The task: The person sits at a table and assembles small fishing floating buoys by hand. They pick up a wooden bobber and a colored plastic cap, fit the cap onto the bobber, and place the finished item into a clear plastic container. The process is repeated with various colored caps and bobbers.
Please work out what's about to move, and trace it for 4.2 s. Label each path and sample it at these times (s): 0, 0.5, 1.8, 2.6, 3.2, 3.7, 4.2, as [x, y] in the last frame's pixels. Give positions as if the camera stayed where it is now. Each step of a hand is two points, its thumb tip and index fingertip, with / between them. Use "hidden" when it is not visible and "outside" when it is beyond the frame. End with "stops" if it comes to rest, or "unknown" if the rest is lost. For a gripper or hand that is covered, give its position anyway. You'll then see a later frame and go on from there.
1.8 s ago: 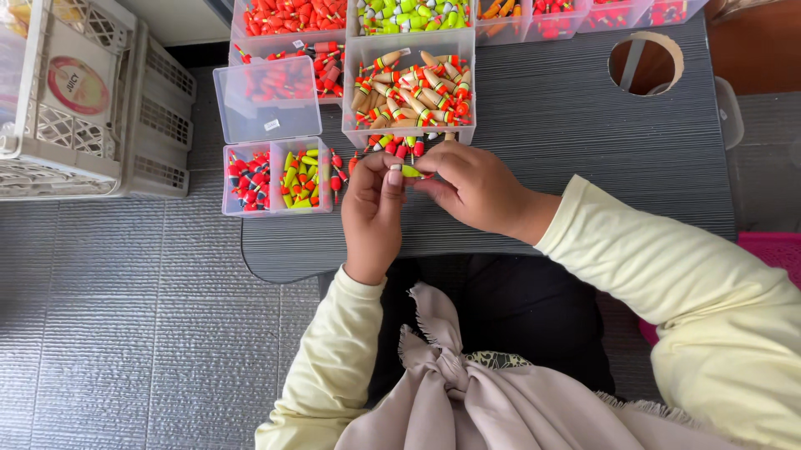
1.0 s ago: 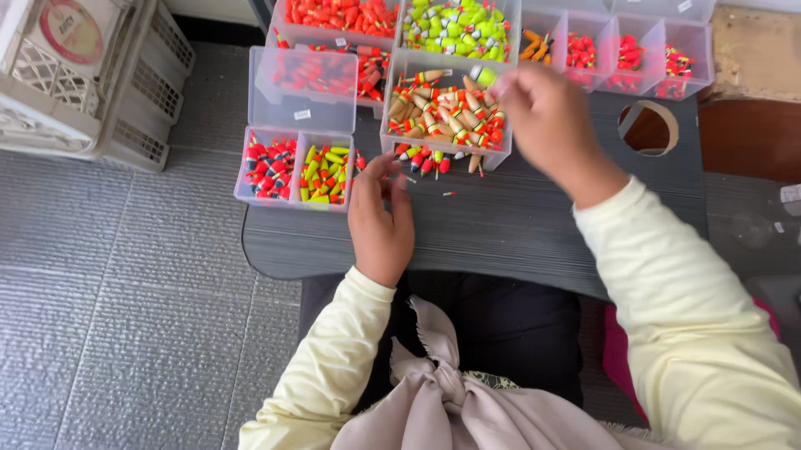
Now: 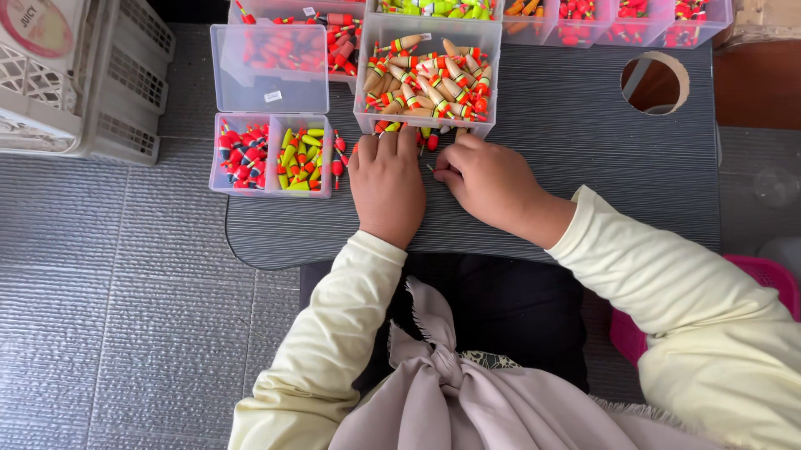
small red bobber: hidden [419, 168] outside hidden hidden hidden hidden
round red and navy bobber: hidden hidden hidden hidden [419, 173] [400, 165] [409, 167]
left hand: [410, 147]/[406, 140] [415, 174]/[409, 166] [409, 167]/[408, 149] [391, 166]/[401, 151] [423, 178]/[414, 160] [402, 169]/[396, 150] [409, 170]/[409, 156]
right hand: [444, 176]/[446, 168] [434, 169]/[425, 150] [608, 17]/[607, 19] [457, 140]/[447, 140] [426, 175]/[422, 163] [438, 171]/[434, 155] [429, 163]/[426, 159]

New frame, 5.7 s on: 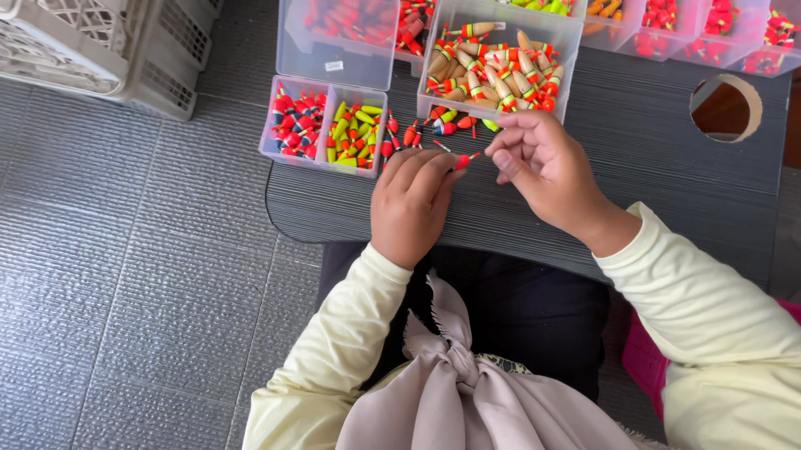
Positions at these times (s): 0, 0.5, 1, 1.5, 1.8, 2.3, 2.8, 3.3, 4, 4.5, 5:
round red and navy bobber: [446, 129] [446, 129] hidden hidden hidden hidden [479, 162] [479, 166] [463, 157] hidden hidden
thin striped bobber stem: hidden [440, 174] [455, 175] [482, 159] [502, 148] [501, 153] [500, 158] [493, 165] [477, 155] hidden hidden
left hand: [457, 167]/[451, 156] [326, 131]/[317, 125] [450, 134]/[460, 127] [451, 127]/[455, 123] [448, 129]/[449, 127] [454, 130]/[451, 127] [482, 166]/[486, 145] [482, 171]/[483, 152] [457, 161]/[461, 159] [381, 128]/[371, 121] [465, 162]/[467, 168]
right hand: [499, 154]/[499, 127] [499, 153]/[495, 139] [460, 179]/[468, 179] [504, 152]/[496, 144] [511, 150]/[495, 144] [515, 151]/[501, 141] [509, 161]/[520, 129] [502, 166]/[507, 148] [486, 173]/[493, 129] [484, 173]/[479, 148] [496, 155]/[492, 125]

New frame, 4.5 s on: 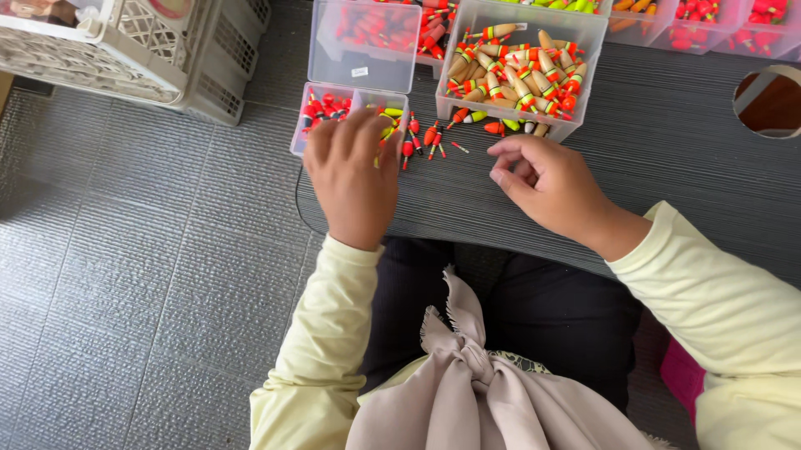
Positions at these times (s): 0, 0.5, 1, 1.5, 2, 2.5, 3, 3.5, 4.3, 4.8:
oval orange bobber: [494, 127] [494, 127] [489, 142] [484, 157] [478, 172] [479, 172] [478, 169] [483, 173] [527, 108] [467, 171]
thin striped bobber stem: [459, 148] [459, 148] [512, 153] [505, 154] [510, 168] [501, 169] hidden hidden hidden hidden
left hand: [395, 130]/[385, 123] [479, 161]/[481, 167] [485, 135]/[491, 129] [472, 139]/[470, 135] [477, 170]/[479, 161] [472, 171]/[475, 164] [474, 171]/[472, 165] [488, 174]/[479, 163] [445, 168]/[454, 142] [486, 177]/[481, 156]
right hand: [499, 172]/[494, 147] [512, 154]/[507, 124] [518, 156]/[522, 143] [514, 159]/[514, 156] [519, 171]/[512, 165] [513, 171]/[503, 171] [512, 167]/[503, 169] [507, 167]/[502, 169] [549, 125]/[546, 123] [498, 166]/[496, 164]

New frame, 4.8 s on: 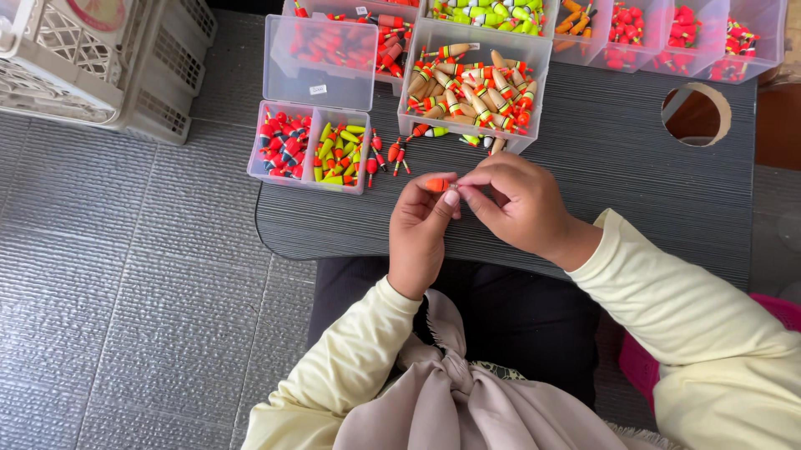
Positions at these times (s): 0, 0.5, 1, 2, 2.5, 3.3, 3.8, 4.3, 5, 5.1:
slim orange bobber: [393, 151] [393, 151] [393, 151] [450, 193] [455, 181] hidden hidden hidden hidden hidden
slim red and black bobber: [376, 141] [376, 141] [376, 141] [376, 141] [376, 141] hidden hidden hidden [437, 192] [439, 193]
left hand: [455, 191]/[448, 169] [455, 212]/[456, 212] [451, 238]/[455, 238] [454, 196]/[448, 186] [446, 190]/[434, 167] [398, 228]/[397, 223] [397, 214]/[394, 201] [447, 199]/[440, 186] stops
right hand: [466, 180]/[464, 177] outside [400, 146]/[385, 131] [465, 187]/[462, 188] [472, 176]/[469, 177] [379, 134]/[375, 127] [377, 138]/[386, 144] [449, 196]/[443, 189] [451, 182]/[451, 181] [450, 184]/[452, 185]

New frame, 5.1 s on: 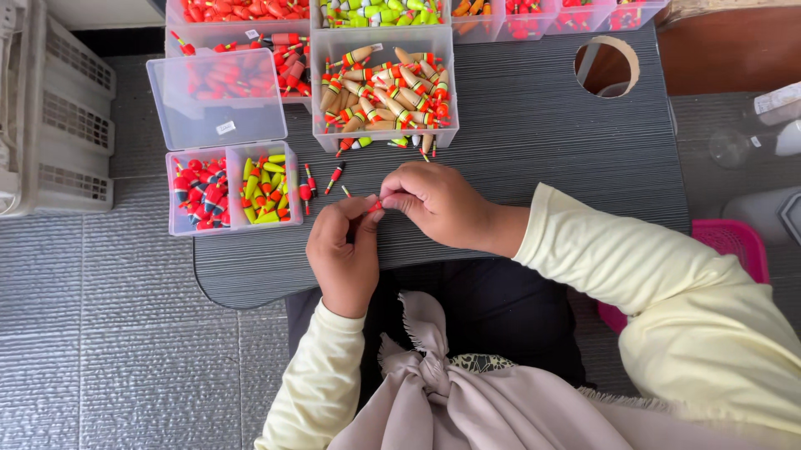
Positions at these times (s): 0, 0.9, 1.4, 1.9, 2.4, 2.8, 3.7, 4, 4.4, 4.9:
slim red and black bobber: [337, 175] [337, 175] [330, 174] [369, 198] [385, 207] [397, 199] hidden hidden hidden hidden
yellow and white bobber: [362, 143] [362, 143] [362, 143] [362, 143] [362, 143] [362, 143] [362, 143] [362, 143] [362, 143] [376, 154]
left hand: [380, 207]/[373, 203] [362, 209]/[344, 187] [335, 249]/[314, 250] [352, 211]/[342, 202] [369, 209]/[377, 218] [375, 214]/[376, 204] [322, 256]/[306, 245] [326, 250]/[316, 235] [337, 230]/[337, 216] [344, 210]/[342, 196]

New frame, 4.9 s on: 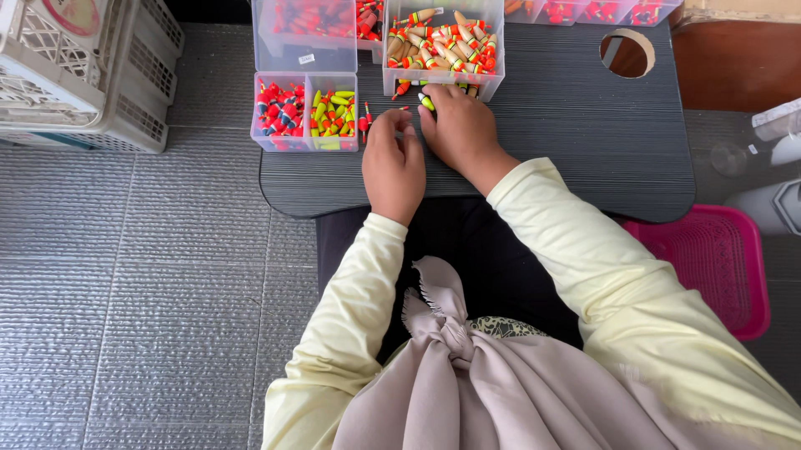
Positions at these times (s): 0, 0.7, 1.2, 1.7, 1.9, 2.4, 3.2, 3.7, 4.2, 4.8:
yellow and white bobber: [427, 103] [414, 115] [398, 112] [415, 129] [422, 130] [420, 129] [426, 129] [421, 135] hidden hidden
left hand: [405, 130]/[405, 116] [404, 131]/[413, 103] [388, 122]/[393, 111] [403, 127]/[416, 122] [411, 126]/[427, 125] [408, 126]/[424, 129] [425, 129]/[427, 128] [430, 137]/[424, 122] [417, 126]/[420, 118] [414, 126]/[421, 125]
right hand: [422, 110]/[428, 90] [421, 119]/[415, 111] [409, 117]/[407, 108] [438, 125]/[437, 127] [440, 129]/[437, 129] [439, 129]/[435, 130] [439, 128]/[439, 123] [442, 135]/[439, 133] unknown

